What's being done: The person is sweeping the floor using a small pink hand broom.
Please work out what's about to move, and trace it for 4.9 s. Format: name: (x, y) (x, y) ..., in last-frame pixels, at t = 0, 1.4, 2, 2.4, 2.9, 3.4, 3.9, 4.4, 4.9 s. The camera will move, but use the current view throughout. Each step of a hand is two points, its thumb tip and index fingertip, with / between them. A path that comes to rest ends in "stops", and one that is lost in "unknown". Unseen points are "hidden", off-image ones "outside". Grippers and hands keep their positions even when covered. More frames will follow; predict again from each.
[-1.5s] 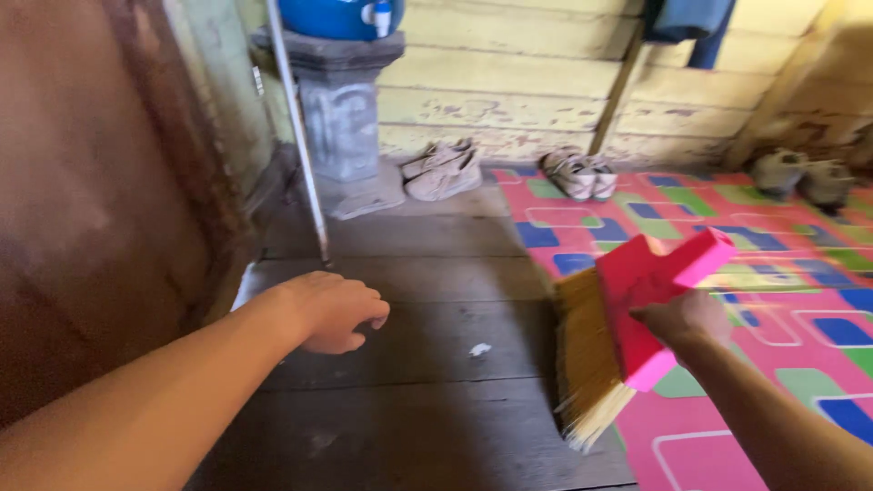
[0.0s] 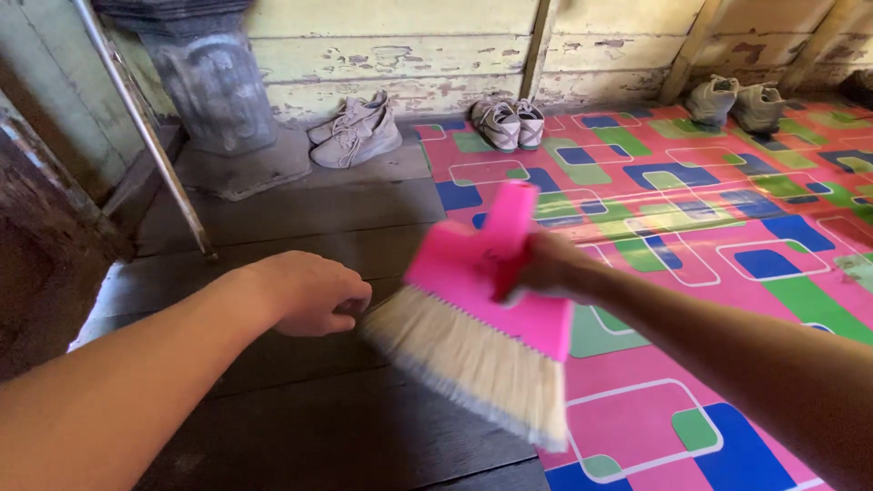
pink hand broom with tan bristles: (480, 311) (557, 226) (564, 194) (392, 225) (432, 285) (439, 244) (279, 296) (371, 242) (208, 328)
left hand: (347, 326)/(346, 316) (395, 211)/(391, 215) (376, 187)/(372, 189) (307, 209)/(313, 205) (268, 242)/(269, 242) (231, 242)/(237, 237) (186, 262)/(192, 260) (136, 263)/(141, 264) (169, 282)/(172, 274)
right hand: (503, 310)/(494, 273) (565, 220)/(579, 203) (576, 194)/(595, 165) (397, 217)/(408, 190) (445, 272)/(465, 265) (440, 236)/(475, 220) (290, 260)/(312, 253) (377, 223)/(405, 219) (219, 305)/(241, 301)

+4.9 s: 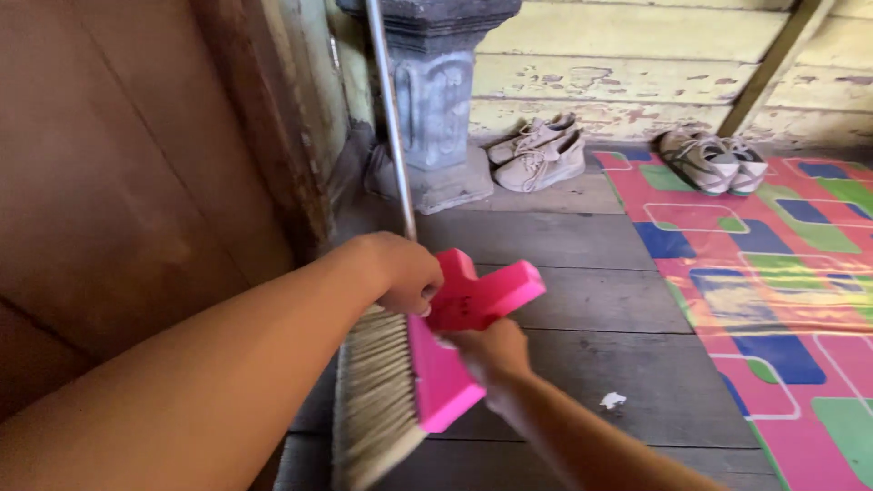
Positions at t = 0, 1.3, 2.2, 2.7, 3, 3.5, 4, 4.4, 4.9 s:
pink hand broom with tan bristles: (426, 357) (670, 374) (778, 407) outside outside outside outside outside outside
left hand: (419, 313)/(415, 302) (580, 335)/(577, 333) (702, 350)/(739, 337) (718, 372)/(755, 358) outside outside outside outside (806, 253)/(776, 237)
right hand: (442, 338)/(453, 334) (700, 376)/(685, 336) (830, 411)/(828, 383) outside outside outside outside outside outside

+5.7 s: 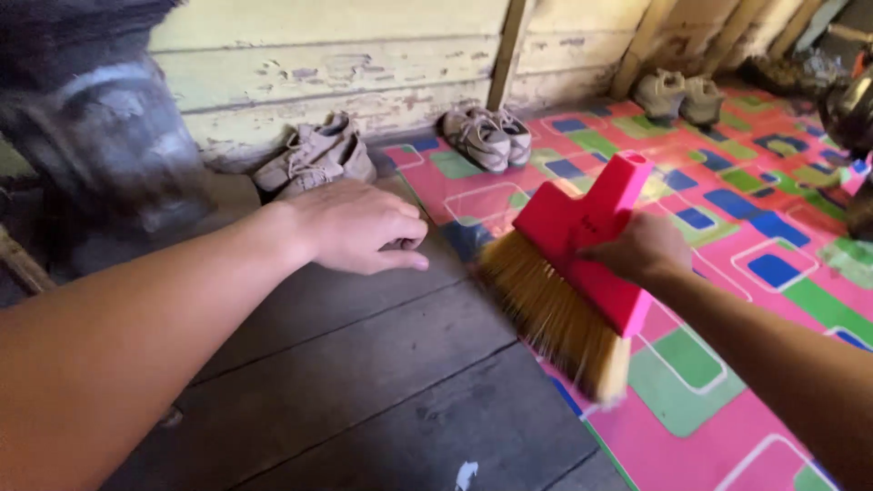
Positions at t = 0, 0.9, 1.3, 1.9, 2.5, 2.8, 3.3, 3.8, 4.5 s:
pink hand broom with tan bristles: (576, 273) (478, 261) (387, 246) (444, 264) (519, 215) (506, 278) (606, 210) (570, 332) (599, 246)
left hand: (421, 269)/(394, 249) (299, 282)/(267, 271) (288, 255)/(263, 248) (300, 271)/(285, 265) (429, 183)/(453, 148) (453, 189)/(470, 160) (471, 217)/(489, 188) (522, 239)/(533, 209) (542, 240)/(551, 213)
right hand: (575, 253)/(602, 236) (475, 237)/(509, 228) (379, 230)/(414, 215) (445, 237)/(474, 229) (535, 194)/(551, 172) (532, 254)/(522, 237) (610, 200)/(644, 183) (602, 311)/(577, 293) (625, 230)/(618, 213)

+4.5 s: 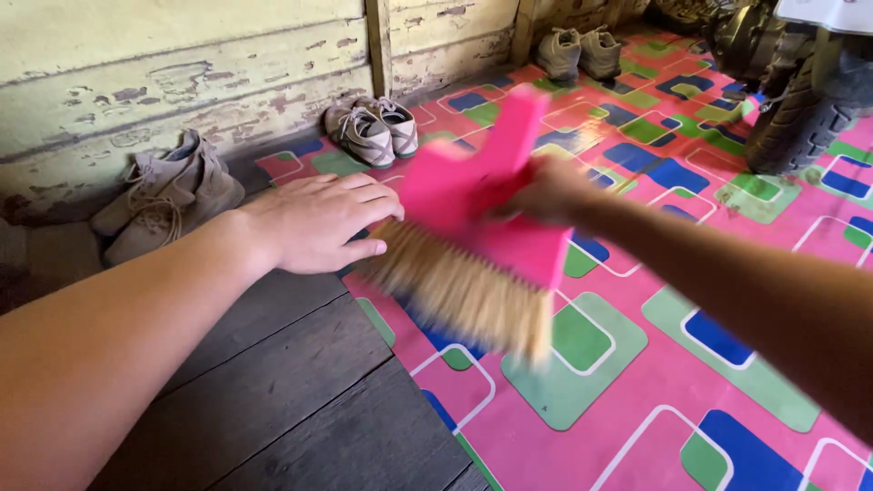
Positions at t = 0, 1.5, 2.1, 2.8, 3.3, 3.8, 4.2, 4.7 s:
pink hand broom with tan bristles: (475, 239) (339, 210) (438, 235) (131, 312) (393, 213) (263, 216) (333, 246) (462, 193)
left hand: (382, 251)/(395, 218) (244, 144)/(254, 126) (225, 195)/(231, 185) (140, 221)/(133, 222) (142, 225)/(134, 226) (230, 190)/(229, 193) (234, 212)/(221, 210) (261, 210)/(252, 203)
right hand: (495, 218)/(490, 199) (338, 170)/(345, 151) (431, 203)/(471, 200) (143, 281)/(170, 267) (387, 195)/(428, 194) (258, 184)/(277, 173) (347, 229)/(358, 212) (464, 175)/(496, 169)

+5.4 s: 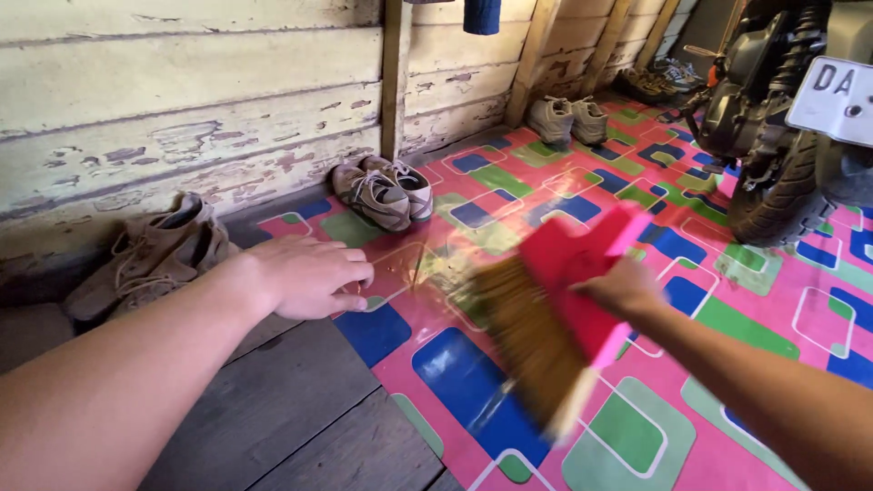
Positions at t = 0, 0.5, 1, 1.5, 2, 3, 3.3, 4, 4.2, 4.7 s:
pink hand broom with tan bristles: (566, 311) (472, 312) (581, 340) (557, 330) (646, 345) (752, 381) (739, 337) (600, 321) (671, 300) (355, 293)
left hand: (363, 307)/(357, 288) (401, 311)/(405, 284) (408, 317)/(415, 288) (446, 325)/(449, 300) (473, 328)/(483, 298) (489, 331)/(505, 298) (478, 323)/(491, 290) (368, 311)/(394, 270) (338, 296)/(359, 255) (264, 295)/(285, 254)
right hand: (572, 288)/(596, 283) (490, 283)/(498, 269) (600, 316)/(630, 316) (589, 302)/(593, 298) (665, 326)/(700, 334) (770, 364)/(810, 381) (747, 327)/(788, 336) (609, 297)/(659, 314) (669, 285)/(710, 274) (367, 265)/(381, 252)

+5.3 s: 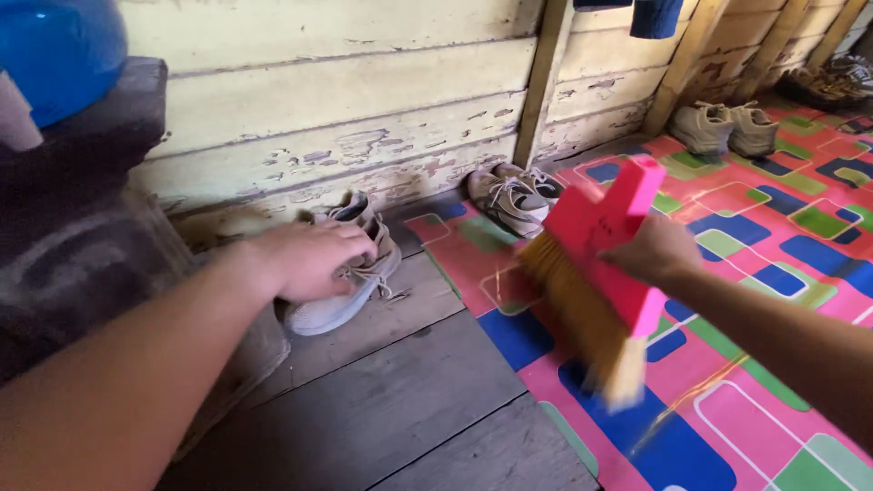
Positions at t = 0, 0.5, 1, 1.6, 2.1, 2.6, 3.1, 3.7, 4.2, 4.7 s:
pink hand broom with tan bristles: (597, 273) (384, 284) (444, 286) (573, 266) (642, 314) (647, 281) (583, 343) (798, 321) (658, 338) (799, 356)
left hand: (353, 296)/(371, 258) (308, 293)/(328, 254) (307, 305)/(332, 260) (383, 289)/(406, 248) (423, 296)/(451, 262) (487, 283)/(509, 254) (554, 240)/(581, 206) (575, 235)/(605, 212) (551, 248)/(579, 230) (527, 243)/(549, 226)
right hand: (597, 258)/(630, 252) (397, 261)/(417, 236) (460, 270)/(485, 261) (594, 250)/(612, 256) (667, 294)/(694, 308) (667, 256)/(688, 270) (607, 312)/(634, 322) (823, 303)/outside (686, 331)/(718, 355) (814, 327)/(864, 361)

